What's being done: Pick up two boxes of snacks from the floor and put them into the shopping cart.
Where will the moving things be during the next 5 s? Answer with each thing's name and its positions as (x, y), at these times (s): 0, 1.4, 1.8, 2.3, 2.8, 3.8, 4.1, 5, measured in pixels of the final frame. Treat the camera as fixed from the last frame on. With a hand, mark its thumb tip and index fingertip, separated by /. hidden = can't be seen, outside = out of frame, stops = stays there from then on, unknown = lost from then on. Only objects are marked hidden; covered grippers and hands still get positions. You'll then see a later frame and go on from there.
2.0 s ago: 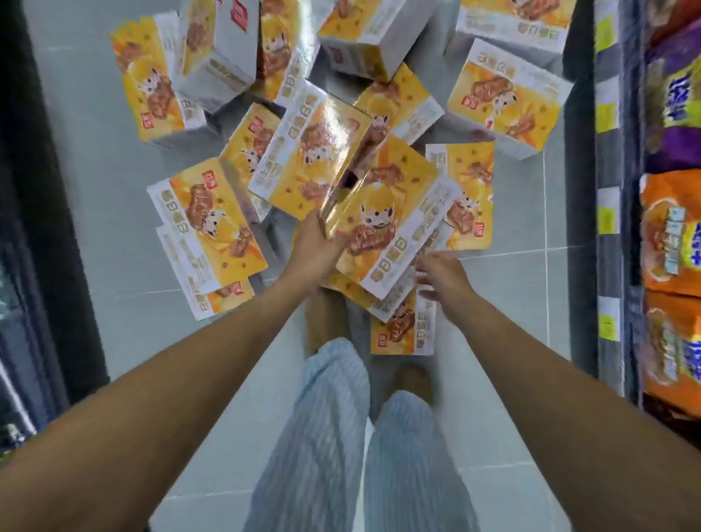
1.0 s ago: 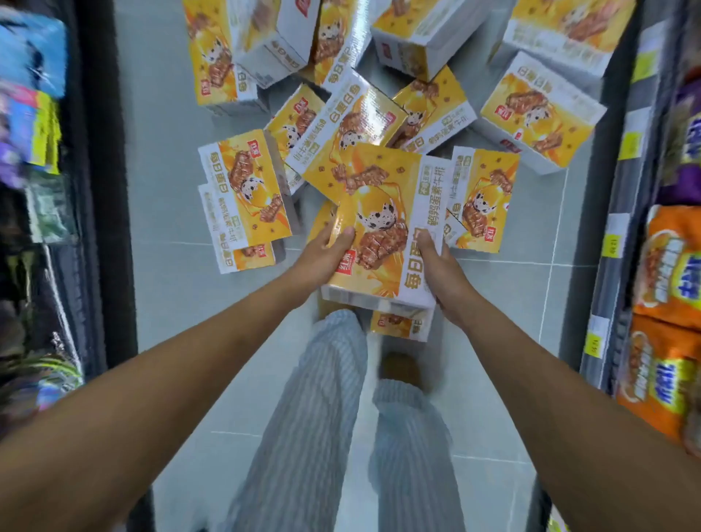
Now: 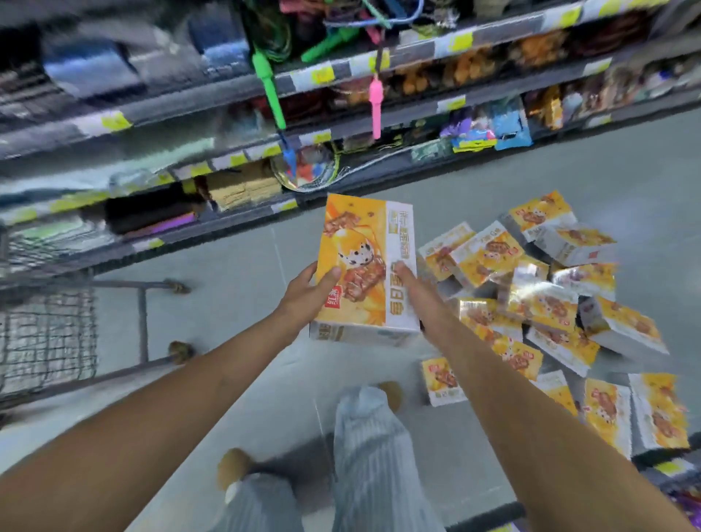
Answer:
yellow and white snack box: (367, 265) outside outside outside outside outside hidden hidden
left hand: (340, 266)/(337, 263) outside outside outside outside outside (65, 266)/(61, 280) (501, 316)/(495, 313)
right hand: (394, 264)/(387, 279) outside outside outside outside outside (123, 328)/(106, 337) (490, 358)/(486, 357)

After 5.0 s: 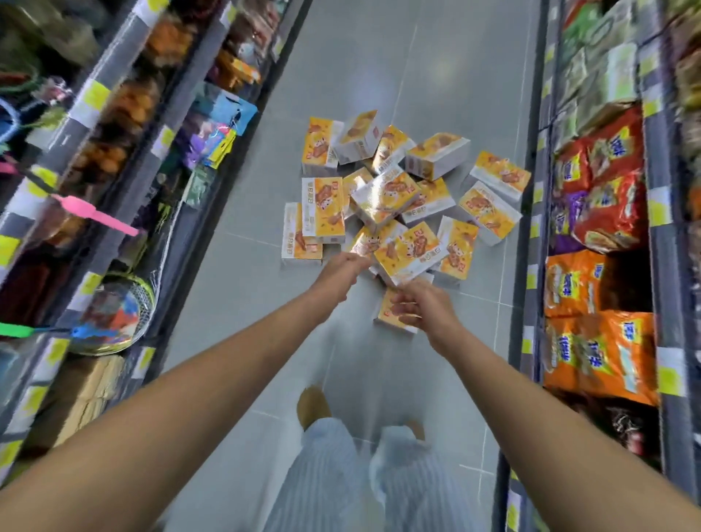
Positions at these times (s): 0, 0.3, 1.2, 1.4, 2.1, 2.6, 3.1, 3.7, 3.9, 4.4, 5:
yellow and white snack box: (411, 252) (411, 252) (417, 251) (414, 260) (407, 279) (409, 281) (373, 276) (276, 419) outside outside outside
left hand: (371, 256)/(366, 257) (401, 245)/(396, 249) (392, 245)/(383, 247) (396, 257)/(390, 275) (399, 278)/(390, 291) (395, 278)/(383, 292) (354, 276)/(336, 288) (226, 487)/(228, 448) outside unknown
right hand: (399, 286)/(397, 289) (432, 263)/(430, 263) (414, 267)/(413, 271) (421, 265)/(421, 271) (420, 276)/(420, 279) (423, 283)/(420, 290) (390, 290)/(387, 293) (308, 442)/(315, 414) outside outside outside

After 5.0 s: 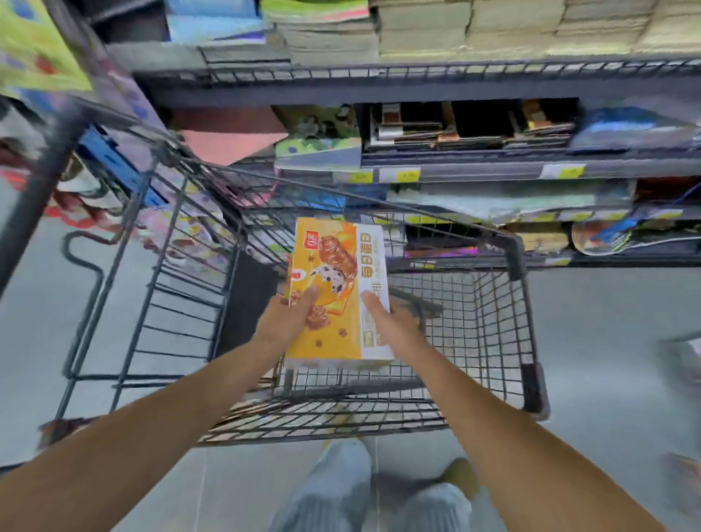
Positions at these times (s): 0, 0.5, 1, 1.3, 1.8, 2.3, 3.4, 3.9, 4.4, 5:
yellow and white snack box: (340, 289) (315, 293) (303, 293) stops
yellow and white snack box: outside outside outside outside outside outside outside outside (698, 494) outside
left hand: (317, 282)/(294, 301) (292, 303)/(278, 299) (320, 280)/(312, 274) (391, 282)/(385, 275) outside outside outside outside outside outside
right hand: (366, 290)/(363, 296) (329, 290)/(332, 301) (346, 290)/(342, 286) (428, 293)/(422, 287) outside outside outside outside outside outside

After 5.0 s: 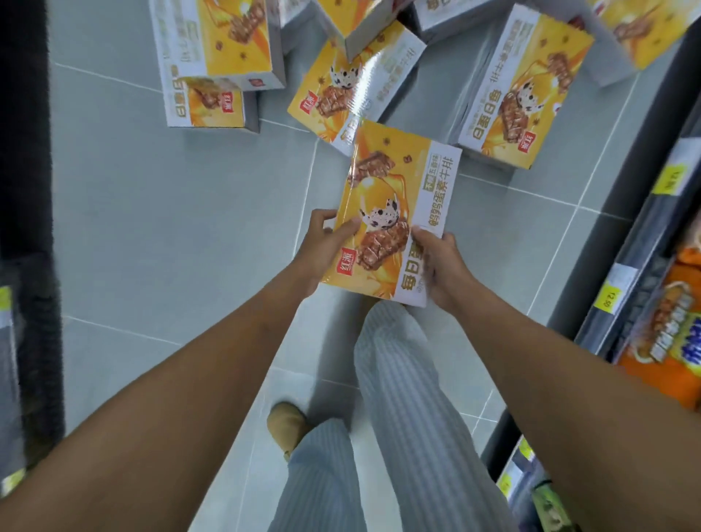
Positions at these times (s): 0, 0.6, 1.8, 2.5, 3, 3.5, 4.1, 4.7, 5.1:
yellow and white snack box: (394, 212) (224, 366) outside outside outside outside outside outside hidden
left hand: (361, 222)/(344, 222) outside/(51, 523) outside outside outside outside outside unknown
right hand: (411, 232)/(422, 235) outside/(211, 480) outside outside outside outside outside unknown

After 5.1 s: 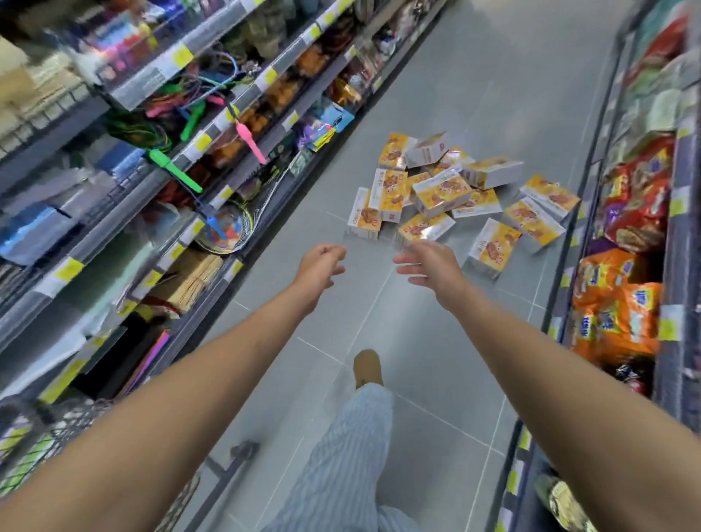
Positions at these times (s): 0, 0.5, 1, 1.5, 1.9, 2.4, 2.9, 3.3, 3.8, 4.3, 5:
yellow and white snack box: (389, 191) (389, 191) (389, 191) (389, 191) (390, 191) (390, 209) (390, 192) (392, 168) (358, 155) (276, 214) (71, 411)
left hand: (341, 248)/(345, 250) (385, 146)/(387, 153) (392, 106)/(394, 111) (391, 129)/(386, 136) (384, 171)/(372, 177) (377, 190)/(376, 199) (378, 166)/(377, 178) (382, 131)/(378, 151) (339, 111)/(343, 131) (252, 185)/(275, 194) outside/(10, 487)
right hand: (409, 244)/(402, 246) (428, 164)/(423, 169) (436, 123)/(429, 128) (421, 131)/(419, 128) (403, 174)/(405, 185) (394, 187)/(394, 203) (395, 168)/(393, 179) (400, 124)/(398, 150) (369, 100)/(366, 121) (280, 150)/(287, 176) outside/(35, 402)

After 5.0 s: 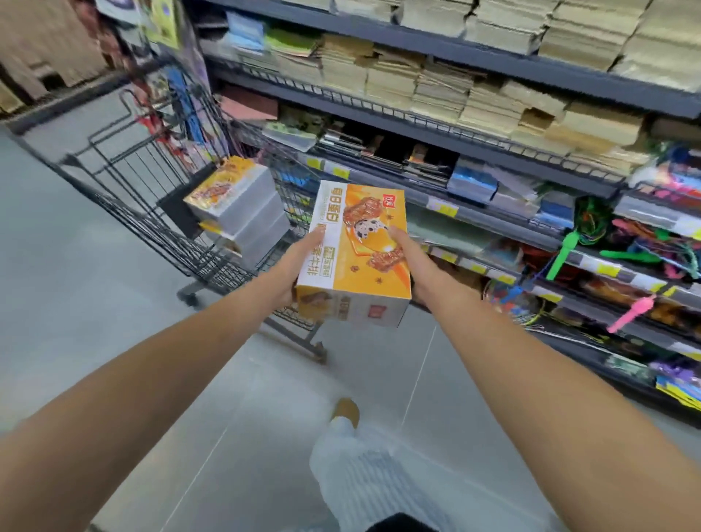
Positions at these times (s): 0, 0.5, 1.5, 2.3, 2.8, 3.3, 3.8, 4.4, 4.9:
yellow and white snack box: (357, 248) (277, 216) (245, 206) (249, 212) (248, 210) (233, 192) (233, 192) hidden hidden
left hand: (325, 236)/(338, 254) (227, 182)/(241, 199) (193, 141)/(196, 152) (193, 150)/(197, 159) (209, 141)/(210, 142) (291, 193)/(293, 197) (437, 331)/(439, 327) outside outside
right hand: (386, 228)/(374, 243) (284, 173)/(277, 191) (222, 153)/(227, 167) (222, 159)/(230, 164) (234, 152)/(231, 155) (310, 214)/(308, 221) (462, 356)/(458, 352) outside outside

